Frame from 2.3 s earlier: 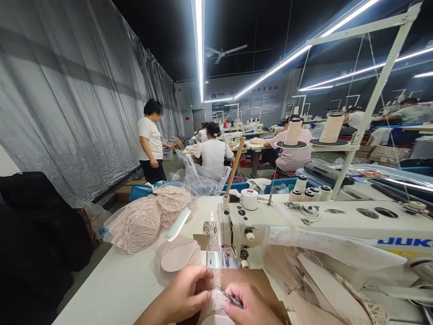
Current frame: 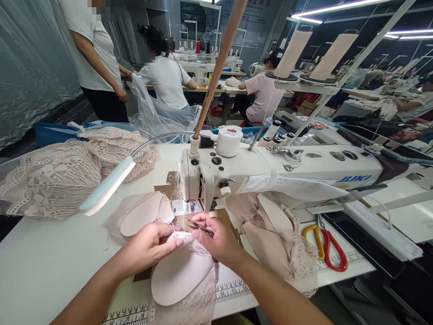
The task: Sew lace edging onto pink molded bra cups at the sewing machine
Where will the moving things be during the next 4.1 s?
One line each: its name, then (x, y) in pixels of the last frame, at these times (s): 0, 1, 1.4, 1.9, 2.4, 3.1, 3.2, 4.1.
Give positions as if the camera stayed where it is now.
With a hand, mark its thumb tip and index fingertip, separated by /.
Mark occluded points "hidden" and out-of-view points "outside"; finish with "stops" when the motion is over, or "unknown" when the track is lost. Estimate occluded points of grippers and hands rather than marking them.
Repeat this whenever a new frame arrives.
pink bra cups with lace edging: (177, 262) (179, 268) (177, 270) (179, 272) (179, 276) (178, 275) (180, 274) (183, 276)
small metal thread snips: (202, 228) (193, 228) (189, 228) (187, 223) (182, 233) (188, 232) (188, 224) (189, 228)
left hand: (182, 243)/(182, 248) (162, 221)/(161, 229) (175, 236)/(177, 220) (178, 233)/(174, 243) (180, 239)/(164, 247) (158, 237)/(153, 242) (161, 237)/(155, 241) (172, 238)/(173, 240)
right hand: (192, 232)/(192, 224) (185, 236)/(185, 236) (183, 236)/(183, 241) (192, 225)/(184, 222) (181, 237)/(180, 236) (183, 237)/(186, 246) (181, 230)/(180, 237) (181, 232)/(185, 236)

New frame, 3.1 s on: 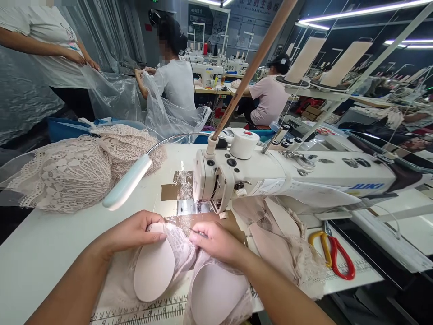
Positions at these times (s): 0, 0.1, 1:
left hand: (168, 235)/(163, 240) (172, 235)/(165, 239) (182, 237)/(181, 238)
right hand: (192, 236)/(194, 246) (191, 229)/(189, 236) (190, 231)/(194, 236)

